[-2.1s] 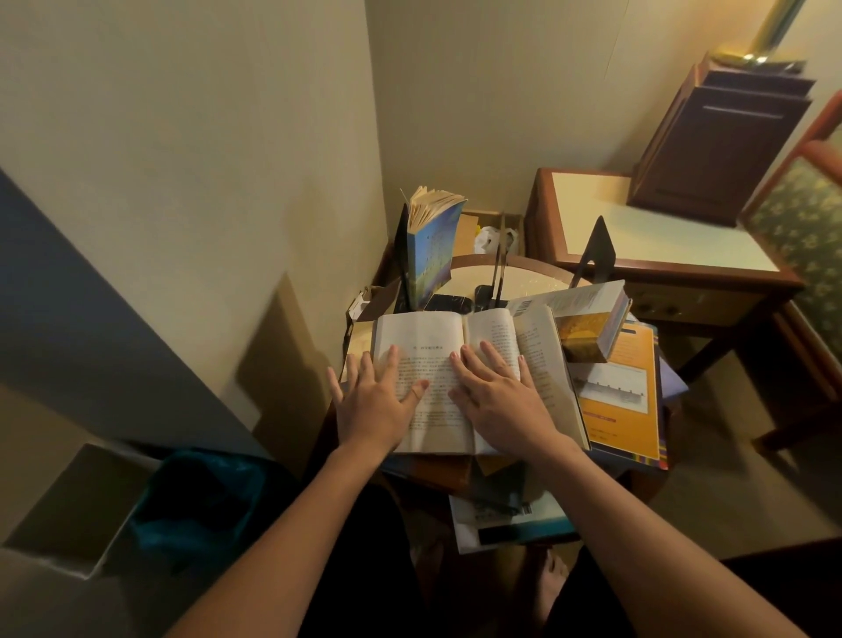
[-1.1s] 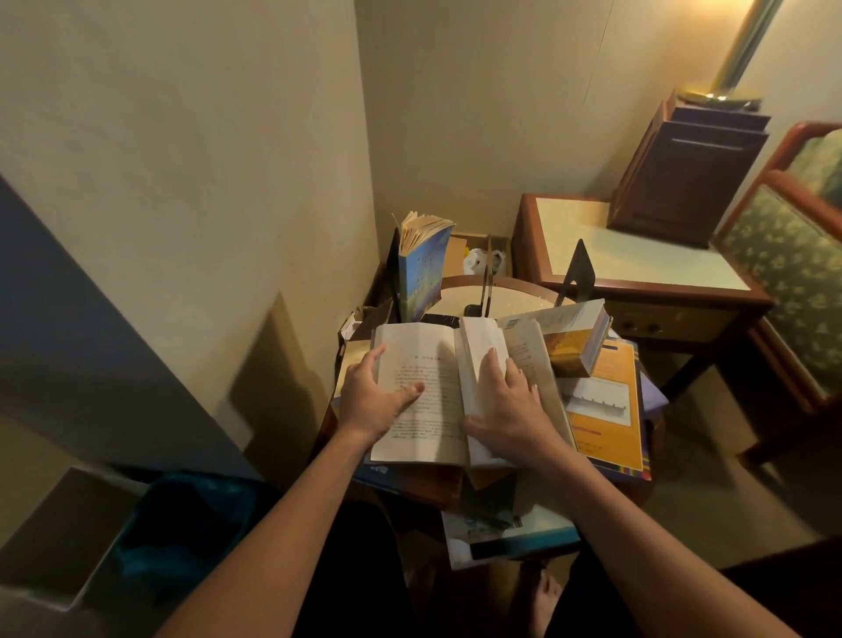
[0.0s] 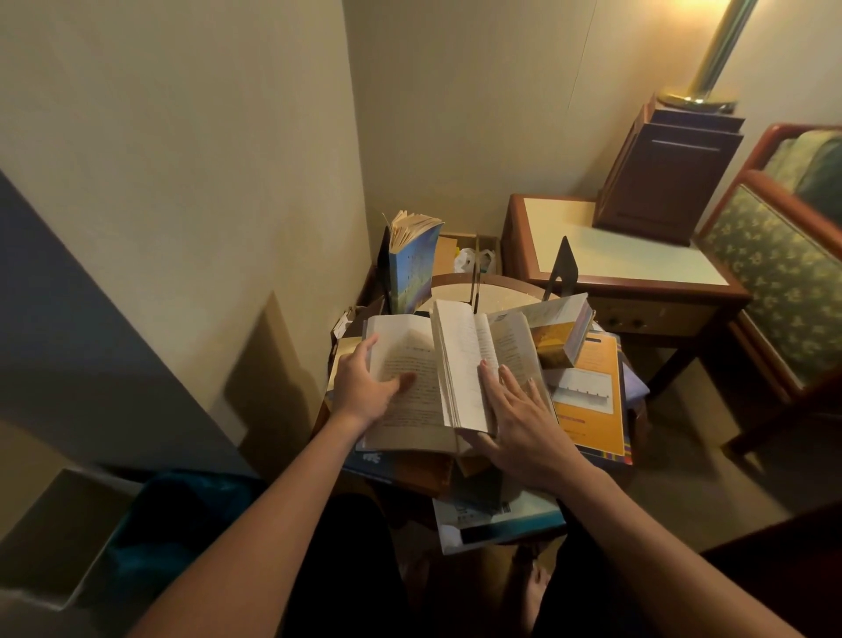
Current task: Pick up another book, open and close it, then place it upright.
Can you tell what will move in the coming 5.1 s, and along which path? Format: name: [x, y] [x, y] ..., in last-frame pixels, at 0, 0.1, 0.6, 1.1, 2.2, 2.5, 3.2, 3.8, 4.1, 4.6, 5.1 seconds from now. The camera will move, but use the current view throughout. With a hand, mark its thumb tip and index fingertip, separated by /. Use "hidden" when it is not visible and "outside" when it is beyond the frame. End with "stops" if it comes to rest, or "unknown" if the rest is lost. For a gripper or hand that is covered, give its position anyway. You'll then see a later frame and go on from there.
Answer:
left hand: [413, 371]/[375, 332] [415, 370]/[375, 332] [401, 346]/[371, 327] [408, 377]/[413, 348] [409, 370]/[410, 333] [407, 431]/[405, 397] [405, 396]/[393, 368] [415, 406]/[377, 375] [414, 403]/[383, 362] [405, 388]/[388, 345] [412, 371]/[379, 338]
right hand: [457, 425]/[484, 357] [455, 423]/[478, 358] [423, 399]/[421, 361] [427, 390]/[427, 353] [425, 390]/[426, 354] [425, 392]/[427, 354] [423, 392]/[425, 353] [431, 403]/[451, 350] [448, 408]/[486, 342] [449, 372]/[467, 336] [419, 375]/[419, 349]

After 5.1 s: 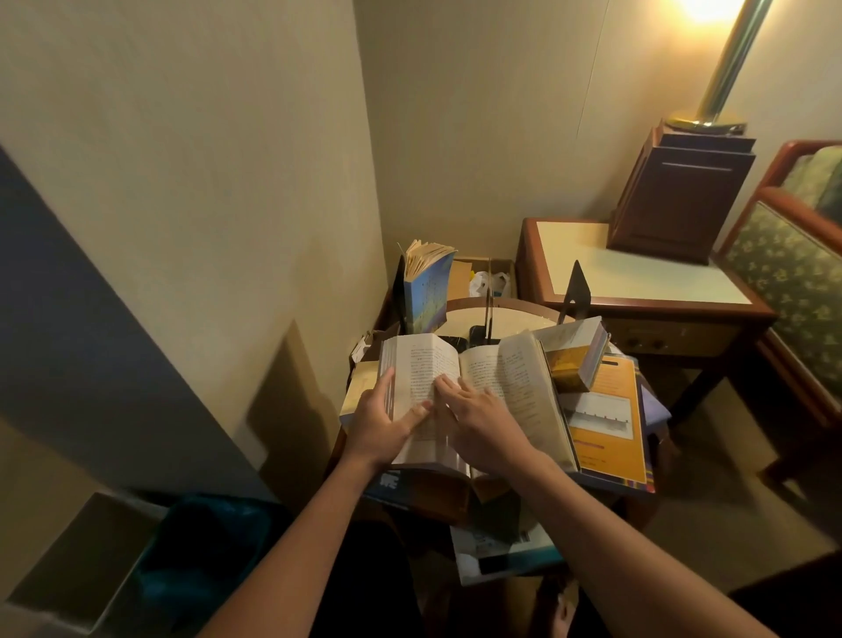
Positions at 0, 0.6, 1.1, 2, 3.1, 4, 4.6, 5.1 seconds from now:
left hand: [427, 397]/[394, 365] [419, 405]/[424, 373] [413, 446]/[420, 404] [420, 449]/[415, 409] [420, 424]/[410, 388] [422, 412]/[393, 377] [415, 420]/[404, 384] [436, 403]/[431, 363]
right hand: [434, 401]/[434, 375] [451, 419]/[450, 381] [449, 418]/[448, 383] [447, 421]/[447, 382] [445, 422]/[448, 382] [450, 419]/[451, 380] [506, 428]/[518, 388] [526, 420]/[520, 380]

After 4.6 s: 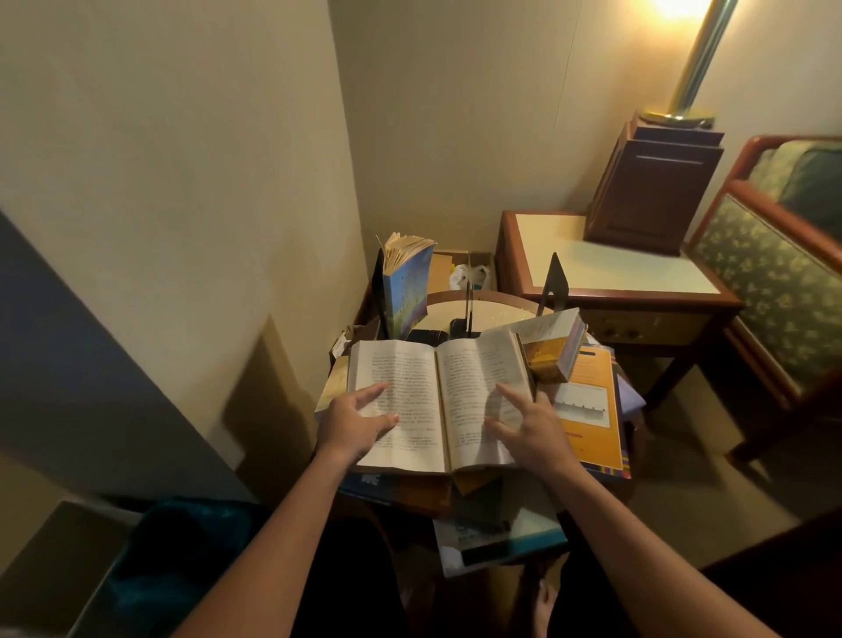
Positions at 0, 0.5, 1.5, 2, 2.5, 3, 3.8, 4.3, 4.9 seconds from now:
dark gray paperback: [442, 405] [446, 401] [489, 396] [486, 388] [480, 395] [473, 387] [474, 389] [480, 393] [432, 331]
left hand: [396, 416]/[384, 380] [417, 398]/[411, 358] [474, 414]/[469, 384] [471, 357]/[462, 323] [474, 350]/[470, 313] [468, 339]/[457, 302] [459, 341]/[451, 303] [435, 323]/[440, 288] [416, 282]/[433, 268]
right hand: [487, 420]/[498, 380] [506, 412]/[500, 373] [507, 407]/[524, 340] [503, 360]/[500, 328] [516, 331]/[510, 305] [505, 355]/[500, 333] [501, 327]/[494, 306] [514, 362]/[512, 314] [470, 383]/[479, 339]

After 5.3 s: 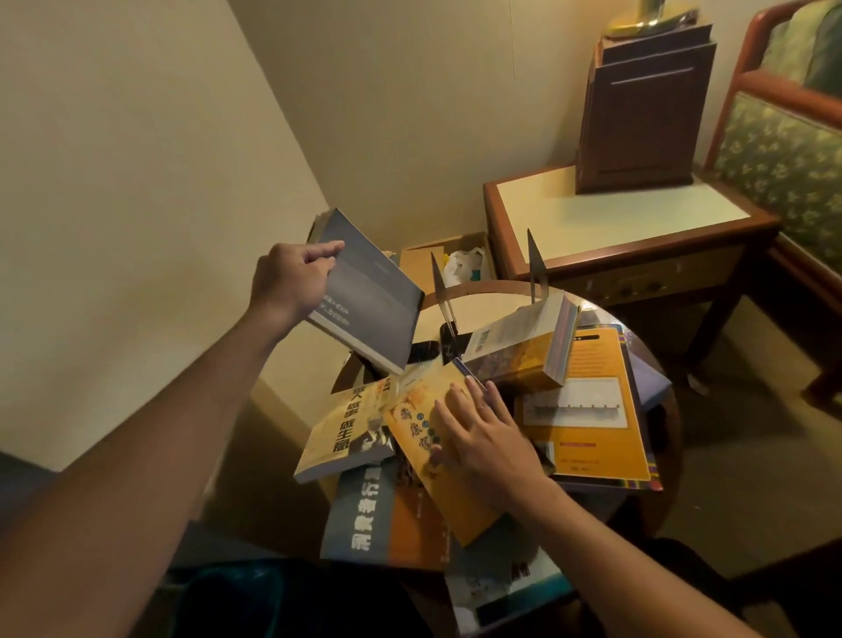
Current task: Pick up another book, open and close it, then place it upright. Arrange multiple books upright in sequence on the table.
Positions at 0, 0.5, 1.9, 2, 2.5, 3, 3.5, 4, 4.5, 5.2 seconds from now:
dark gray paperback: [364, 292] [382, 307] [402, 315] [400, 319] [390, 315] stops
orange book with pocket watch cover: [447, 450] [447, 450] [447, 450] [447, 450] [447, 450] [454, 450] [452, 460] [446, 409] [437, 464] [427, 449]
left hand: [326, 255]/[336, 241] [363, 267]/[375, 261] [386, 322]/[385, 288] [382, 341]/[379, 306] [408, 460]/[392, 417] [445, 474]/[408, 415] [447, 464]/[416, 418] [419, 407]/[397, 367] [415, 440]/[423, 387] [409, 400]/[418, 367]
right hand: [428, 443]/[434, 395] [424, 435]/[430, 388] [422, 439]/[432, 389] [423, 446]/[434, 391] [461, 483]/[477, 419] [474, 484]/[482, 413] [480, 463]/[477, 395] [491, 429]/[482, 362] [508, 420]/[491, 388] [467, 398]/[448, 349]

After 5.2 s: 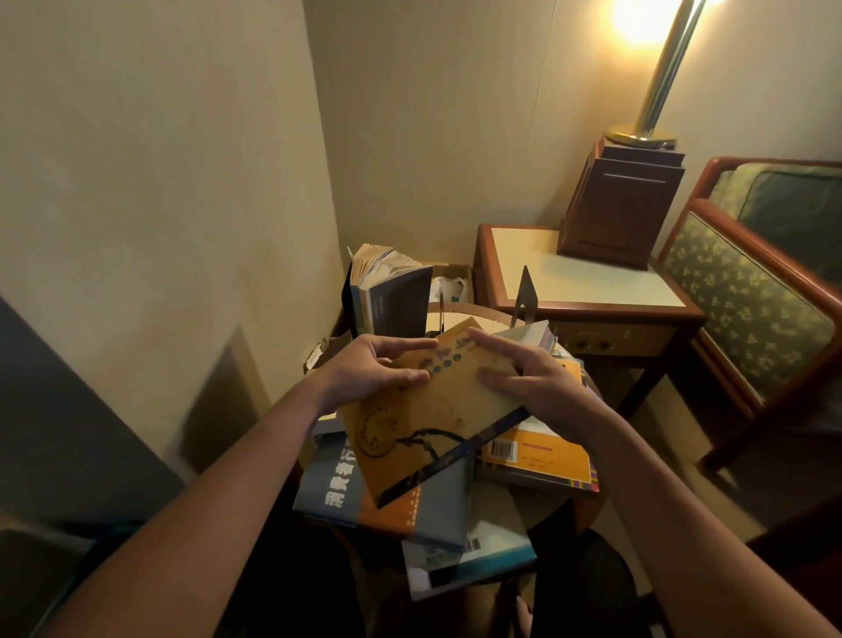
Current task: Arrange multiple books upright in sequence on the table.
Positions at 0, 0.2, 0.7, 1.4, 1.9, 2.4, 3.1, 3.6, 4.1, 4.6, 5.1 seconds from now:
orange book with pocket watch cover: [434, 410] [440, 363] [419, 298] [383, 297] [382, 301] [388, 301] [411, 300] stops
cream book with man's portrait: [328, 418] [328, 418] [328, 418] [328, 418] [328, 418] [328, 418] [328, 418] [331, 396] [329, 392] [343, 387] [394, 392]
left hand: [430, 366]/[438, 343] [408, 341]/[404, 313] [359, 313]/[374, 264] [354, 308]/[362, 270] [351, 312]/[366, 270] [359, 319]/[365, 274] [342, 370]/[330, 326] [320, 403]/[307, 388] [318, 405]/[307, 379] [314, 422]/[304, 365] [376, 387]/[344, 315]
right hand: [479, 373]/[468, 333] [487, 339]/[481, 295] [447, 280]/[449, 246] [366, 290]/[380, 258] [376, 325]/[381, 266] [400, 321]/[397, 262] [409, 350]/[414, 291] [354, 405]/[361, 386] [341, 407]/[351, 394] [363, 378]/[372, 337] [424, 392]/[433, 310]

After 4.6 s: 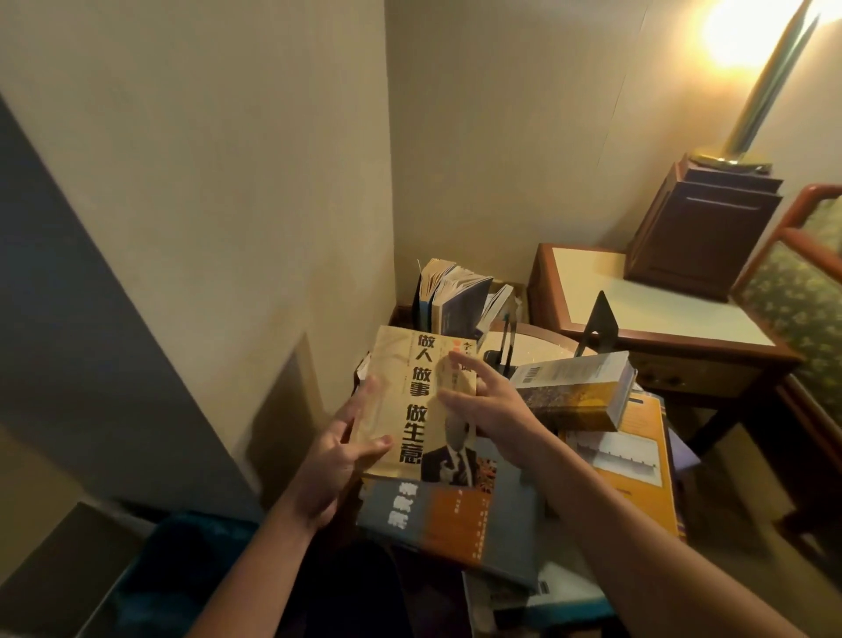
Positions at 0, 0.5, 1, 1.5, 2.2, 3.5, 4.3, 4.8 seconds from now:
orange book with pocket watch cover: [495, 309] [495, 309] [495, 309] [495, 309] [495, 309] [465, 319] [441, 293] [446, 285]
cream book with man's portrait: [418, 405] [473, 415] [485, 418] [511, 437] [551, 446] [499, 326] [458, 332] [455, 326]
left hand: [390, 438]/[382, 378] [455, 409]/[430, 332] [452, 383]/[448, 337] [483, 395]/[491, 365] [530, 443]/[553, 411] [451, 339]/[453, 289] [438, 335]/[444, 296] [432, 335]/[444, 291]
right hand: [439, 398]/[447, 355] [503, 419]/[518, 334] [509, 398]/[518, 328] [538, 365]/[537, 333] [550, 395]/[556, 348] [522, 283]/[513, 260] [454, 284]/[452, 259] [447, 339]/[461, 291]

